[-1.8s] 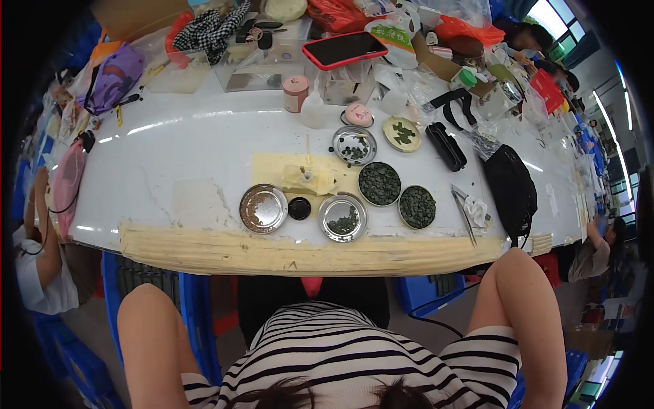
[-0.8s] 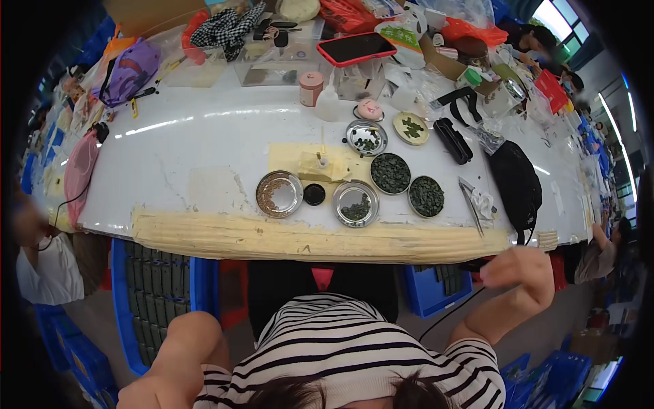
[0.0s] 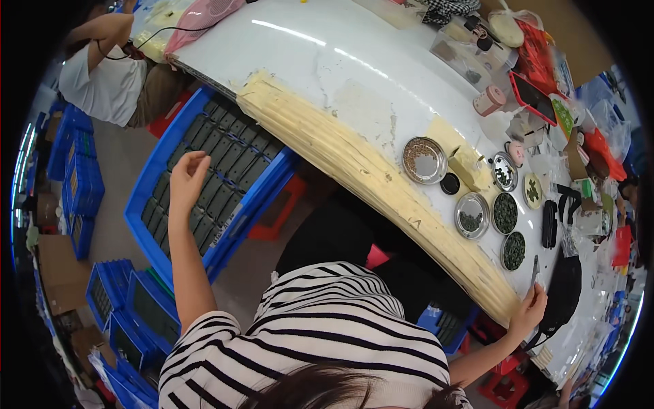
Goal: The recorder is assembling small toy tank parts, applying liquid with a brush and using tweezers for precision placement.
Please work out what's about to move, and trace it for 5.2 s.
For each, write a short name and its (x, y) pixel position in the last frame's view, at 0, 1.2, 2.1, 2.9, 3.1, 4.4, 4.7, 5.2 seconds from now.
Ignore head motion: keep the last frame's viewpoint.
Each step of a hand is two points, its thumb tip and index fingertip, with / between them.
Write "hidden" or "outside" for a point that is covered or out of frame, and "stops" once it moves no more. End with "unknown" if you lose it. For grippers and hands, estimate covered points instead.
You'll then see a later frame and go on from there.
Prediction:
metal tweezers: (534, 274) (541, 278) (540, 275) (539, 275) (539, 273) hidden hidden (518, 251)
bunch of green toy tank hulls: (247, 167) (235, 163) (195, 125) (371, 82) (386, 75) (394, 74) stops
bunch of green toy tank hulls: (213, 138) (213, 138) hidden hidden hidden (207, 138) (211, 140) (185, 135)
left hand: (205, 159)/(202, 154) (250, 186)/(241, 161) (175, 144)/(182, 120) (333, 99)/(395, 86) (365, 70)/(406, 85) (215, 151)/(200, 132) (225, 160)/(212, 136) (196, 146)/(176, 122)
right hand: (534, 290)/(540, 284) (538, 287)/(545, 281) (536, 285)/(542, 280) (534, 284)/(538, 281) (534, 284)/(539, 280) (536, 236)/(538, 231) (510, 217)/(512, 212) (514, 229)/(515, 224)

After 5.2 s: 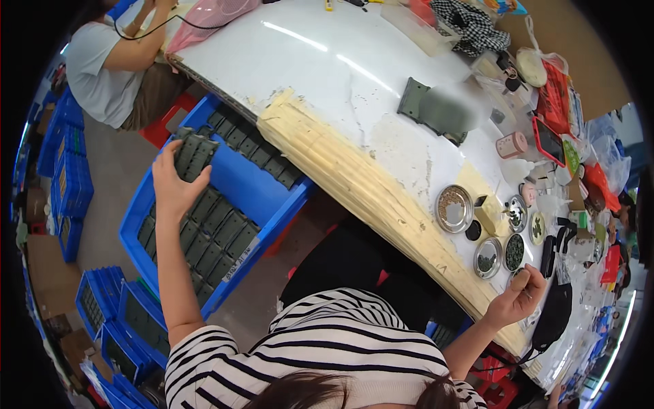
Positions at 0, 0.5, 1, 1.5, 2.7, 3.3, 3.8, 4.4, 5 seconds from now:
metal tweezers: (527, 293) (522, 299) (522, 293) (520, 288) (503, 280) (496, 286) (500, 292) (507, 304) (500, 290)
bunch of green toy tank hulls: (193, 155) (438, 95) (443, 99) stops
bunch of green toy tank hulls: (225, 225) (225, 225) (225, 225) (225, 225) (225, 225) (224, 214) (229, 158) (377, 54) (378, 59)
green toy tank hull: hidden hidden (202, 143) (196, 137) (177, 171) stops
left hand: (206, 169)/(182, 140) (464, 140)/(457, 97) (307, 86)/(294, 71) (199, 146)/(186, 130) (244, 249)/(231, 216) (251, 235)/(238, 207) (234, 175)/(218, 145) (397, 77)/(390, 46) (202, 198)/(186, 180)
right hand: (525, 272)/(525, 267) (524, 281)/(526, 276) (527, 285)/(529, 279) (519, 280)/(521, 275) (495, 261)/(496, 255) (489, 270)/(491, 263) (492, 274)/(495, 269) (502, 289)/(503, 285) (496, 272)/(498, 264)

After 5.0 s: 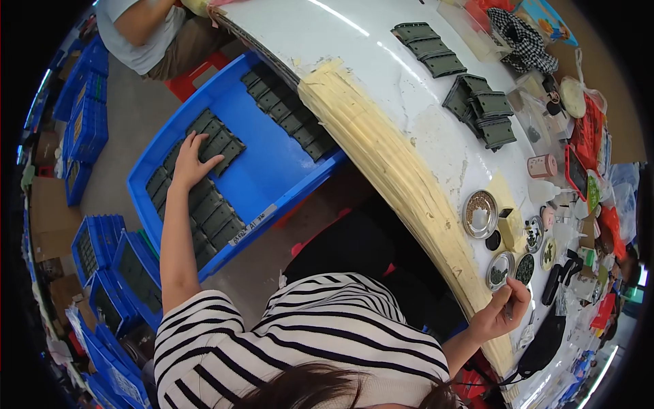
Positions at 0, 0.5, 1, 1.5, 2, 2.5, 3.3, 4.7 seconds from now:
metal tweezers: (508, 305) (506, 311) (506, 313) (505, 314) (503, 307) (500, 303) (500, 317) (506, 343)
bunch of green toy tank hulls: (221, 145) (243, 141) (246, 142) (247, 145) (254, 155) (259, 167) (428, 31) (432, 45)
green toy tank hull: (200, 123) (219, 118) (222, 120) (223, 120) (228, 131) (223, 136) hidden (385, 143)
left hand: (219, 157)/(206, 136) (239, 148)/(221, 138) (242, 151)/(221, 134) (245, 149)/(224, 133) (258, 161)/(235, 139) (271, 192)/(267, 159) (446, 54)/(439, 16) (371, 178)/(374, 115)
right hand: (508, 286)/(510, 279) (503, 293)/(505, 288) (502, 296)/(505, 290) (500, 297)/(501, 293) (498, 291)/(500, 286) (493, 286)/(495, 281) (498, 299)/(501, 295) (509, 333)/(506, 301)

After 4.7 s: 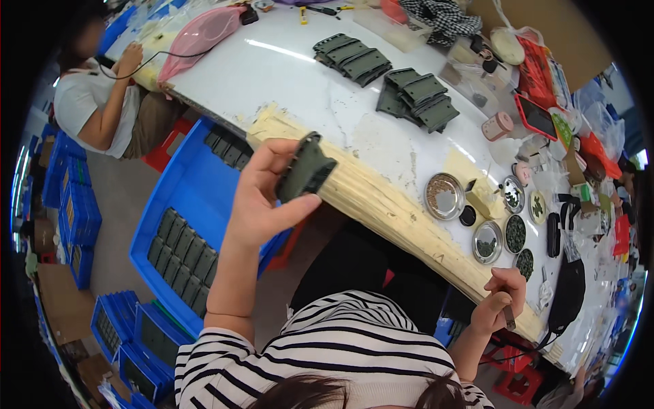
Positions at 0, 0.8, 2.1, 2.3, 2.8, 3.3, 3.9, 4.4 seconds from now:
metal tweezers: (508, 311) (493, 329) (508, 264) (507, 261) (512, 262) (510, 260) (498, 303) (516, 275)
green toy tank hull: (305, 170) (488, 265) (461, 243) (457, 243) (461, 241) (460, 239) (467, 245) (465, 241)
left hand: (315, 201)/(303, 147) (465, 274)/(465, 210) (450, 247)/(452, 229) (447, 247)/(450, 225) (448, 246)/(459, 242) (450, 242)/(448, 250) (463, 245)/(460, 254) (462, 231)/(466, 244)
right hand: (504, 300)/(496, 270) (464, 287)/(507, 270) (493, 250)/(493, 250) (492, 247)/(493, 248) (497, 247)/(496, 248) (495, 244)/(492, 246) (467, 284)/(483, 258) (498, 266)/(496, 248)

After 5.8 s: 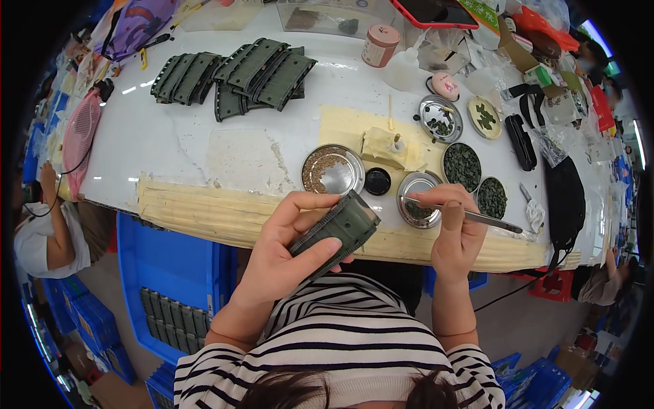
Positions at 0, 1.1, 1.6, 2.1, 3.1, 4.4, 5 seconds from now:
metal tweezers: (465, 215) (460, 220) (438, 261) (441, 245) (466, 218) (437, 247) (433, 246)
green toy tank hull: (333, 236) (312, 227) (348, 234) (354, 241) (321, 221) (314, 211) (312, 212)
left hand: (335, 244)/(332, 198) (312, 216)/(327, 176) (353, 226)/(363, 232) (346, 218)/(362, 243) (327, 218)/(288, 154) (309, 208)/(302, 175) (310, 208)/(305, 177)
right hand: (446, 199)/(422, 198) (437, 208)/(414, 206) (388, 252)/(380, 234) (396, 243)/(384, 229) (429, 200)/(412, 198) (393, 242)/(379, 226) (384, 239)/(375, 223)

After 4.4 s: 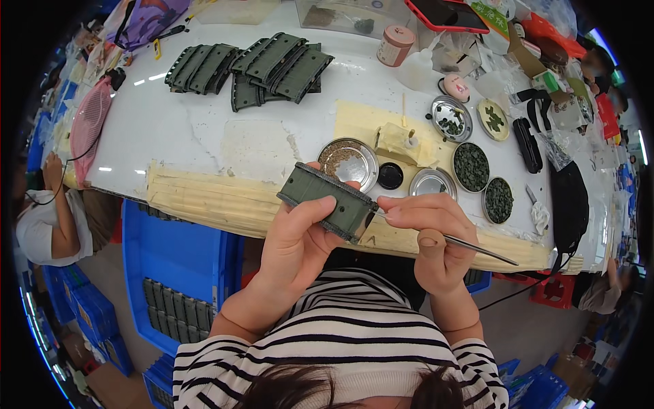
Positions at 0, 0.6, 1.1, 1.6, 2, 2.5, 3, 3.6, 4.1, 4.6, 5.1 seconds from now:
metal tweezers: (450, 238) (446, 237) (443, 246) (441, 254) (440, 270) (442, 271) (441, 267) (445, 260) (420, 202) (385, 187) (413, 197)
green toy tank hull: (328, 201) (326, 203) (327, 203) (331, 203) (335, 204) (338, 207) (336, 205) (302, 167) (276, 181) (278, 184) (309, 184)
left hand: (324, 198)/(317, 167) (325, 198)/(320, 169) (327, 198)/(318, 167) (332, 202)/(318, 164) (335, 207)/(324, 164) (337, 209)/(325, 164) (337, 207)/(324, 164) (255, 149)/(315, 142) (269, 173)/(276, 141) (278, 178)/(272, 145) (325, 186)/(335, 177)
right hand: (408, 232)/(394, 217) (398, 230)/(390, 214) (399, 229)/(389, 217) (397, 234)/(390, 222) (390, 259)/(393, 233) (403, 246)/(395, 230) (409, 247)/(398, 225) (432, 258)/(397, 228) (379, 195)/(374, 190) (351, 185)/(353, 180) (365, 184)/(361, 183)

